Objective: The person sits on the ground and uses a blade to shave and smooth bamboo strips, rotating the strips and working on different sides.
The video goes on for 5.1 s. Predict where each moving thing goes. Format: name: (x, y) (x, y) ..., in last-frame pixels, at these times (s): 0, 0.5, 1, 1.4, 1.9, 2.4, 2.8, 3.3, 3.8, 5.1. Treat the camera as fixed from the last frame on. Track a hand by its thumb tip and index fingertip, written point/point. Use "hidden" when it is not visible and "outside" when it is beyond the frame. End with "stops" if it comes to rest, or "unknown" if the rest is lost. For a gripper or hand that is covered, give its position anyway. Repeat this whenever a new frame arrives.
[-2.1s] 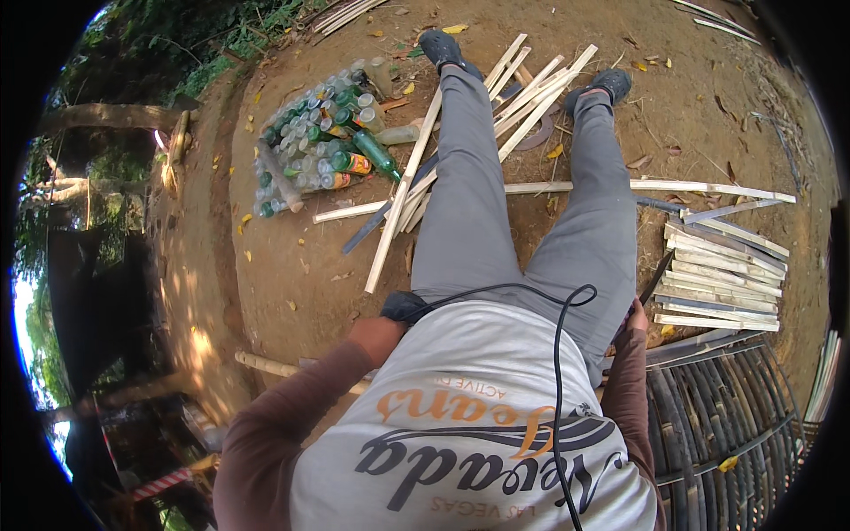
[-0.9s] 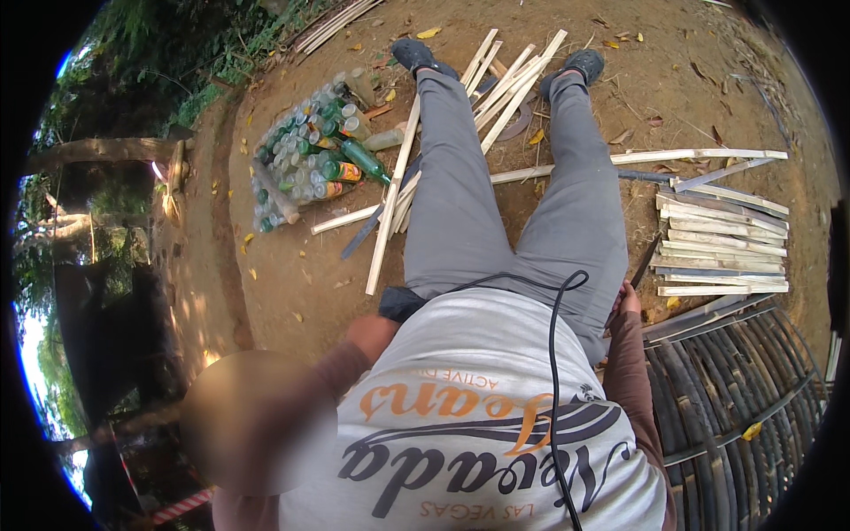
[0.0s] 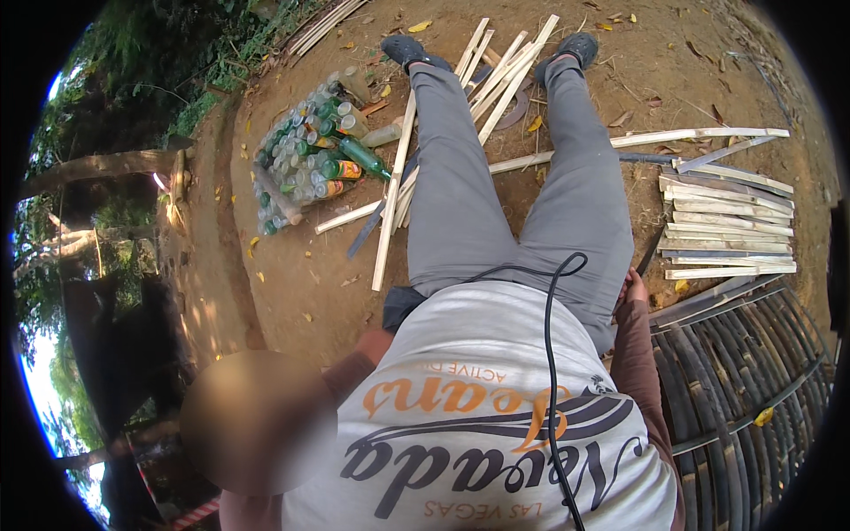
machete with wooden handle: (645, 259) (639, 250) (644, 275) (663, 269) (693, 241) (732, 245) (752, 235) (682, 122) (657, 73) (612, 88)
pale bamboo strip: hidden hidden hidden hidden hidden (727, 228) (775, 210) (664, 47) outside (582, 33)
left hand: (402, 346)/(392, 345) (386, 332)/(384, 331) (314, 170)/(322, 159) (398, 67)/(404, 60) (436, 108)/(441, 105) (443, 106)/(449, 102) (516, 116)/(529, 106) (630, 83)/(636, 104) (562, 39)/(576, 33) (493, 103)/(504, 94)
right hand: (634, 264)/(626, 274) (625, 257)/(615, 265) (620, 273)/(612, 282) (650, 261)/(643, 264) (666, 233)/(664, 240) (696, 230)/(701, 239) (694, 219)/(703, 232) (592, 161)/(611, 168) (588, 102)/(606, 113) (629, 141)/(640, 161)

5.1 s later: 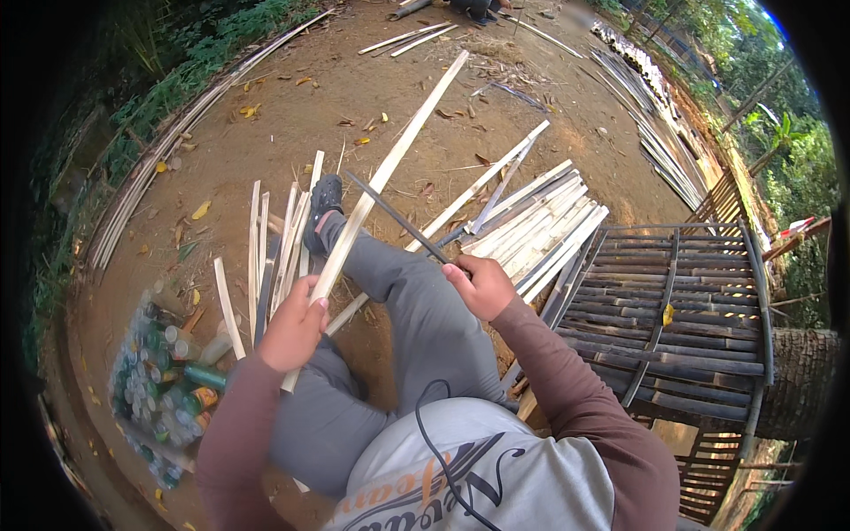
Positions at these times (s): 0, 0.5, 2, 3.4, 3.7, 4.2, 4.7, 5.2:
machete with wooden handle: (409, 228) (470, 261) (520, 255) (512, 268) (541, 274) (536, 273) (493, 269) (494, 264)
pale bamboo strip: (371, 194) (414, 333) (431, 334) (408, 337) stops
left hand: (324, 303)/(326, 287) (346, 414)/(347, 395) (315, 437)/(314, 418) (269, 426)/(252, 439) (268, 429)/(252, 441) (277, 432)/(261, 454) (277, 429)/(261, 450) (282, 424)/(265, 447)
right hand: (445, 268)/(456, 272) (489, 289)/(502, 305) (517, 264)/(518, 286) (513, 291)/(516, 306) (534, 289)/(548, 303) (529, 299)/(528, 317) (500, 300)/(500, 313) (500, 291)/(503, 307)

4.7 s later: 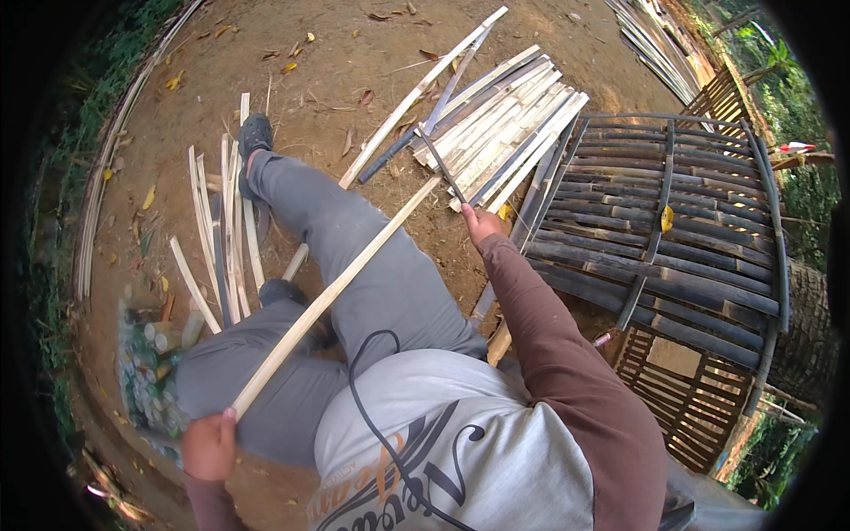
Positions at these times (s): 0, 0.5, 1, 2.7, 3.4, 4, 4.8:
machete with wooden handle: (446, 174) (448, 168) (433, 203) (526, 190) (511, 80) (550, 50) (534, 55)
pale bamboo strip: (344, 279) (346, 275) (341, 282) (356, 294) (341, 185) (371, 139) (342, 184)
left hand: (229, 413)/(225, 435) (230, 407)/(226, 432) (227, 414)/(223, 436) (233, 436)/(230, 455) (203, 337)/(188, 362) (199, 333)/(187, 353) (210, 363)/(197, 374)
right hand: (458, 210)/(464, 223) (459, 199)/(468, 215) (451, 223)/(457, 236) (519, 202)/(509, 225) (462, 124)/(467, 141) (460, 86)/(482, 100) (486, 91)/(480, 119)

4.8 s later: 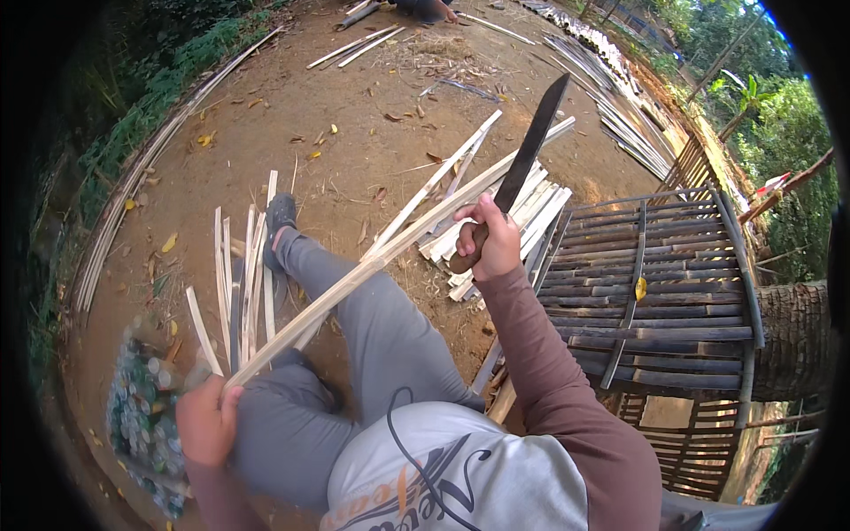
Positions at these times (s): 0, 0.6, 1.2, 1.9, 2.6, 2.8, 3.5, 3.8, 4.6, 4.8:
machete with wooden handle: (519, 167) (456, 278) (477, 271) (474, 261) (476, 282) (482, 308) (420, 289) (422, 283) (423, 283) (480, 267)
pale bamboo strip: (382, 259) (382, 352) (381, 358) (372, 354) (357, 344) (357, 347) (356, 352) (358, 349) (356, 351) (360, 344)
left hand: (239, 392)/(224, 401) (292, 439)/(277, 449) (292, 441)/(276, 453) (278, 447)/(260, 456) (260, 450)/(245, 463) (262, 452)/(247, 462) (262, 454)/(245, 464) (262, 451)/(244, 461) (256, 446)/(238, 457) (255, 442)/(236, 451)
right hand: (485, 196)/(480, 217) (467, 304)/(475, 316) (479, 290)/(493, 310) (482, 287)/(484, 307) (485, 302)/(477, 328) (490, 306)/(479, 330) (439, 315)/(448, 328) (442, 309)/(452, 319) (439, 309)/(446, 318) (484, 282)/(483, 303)

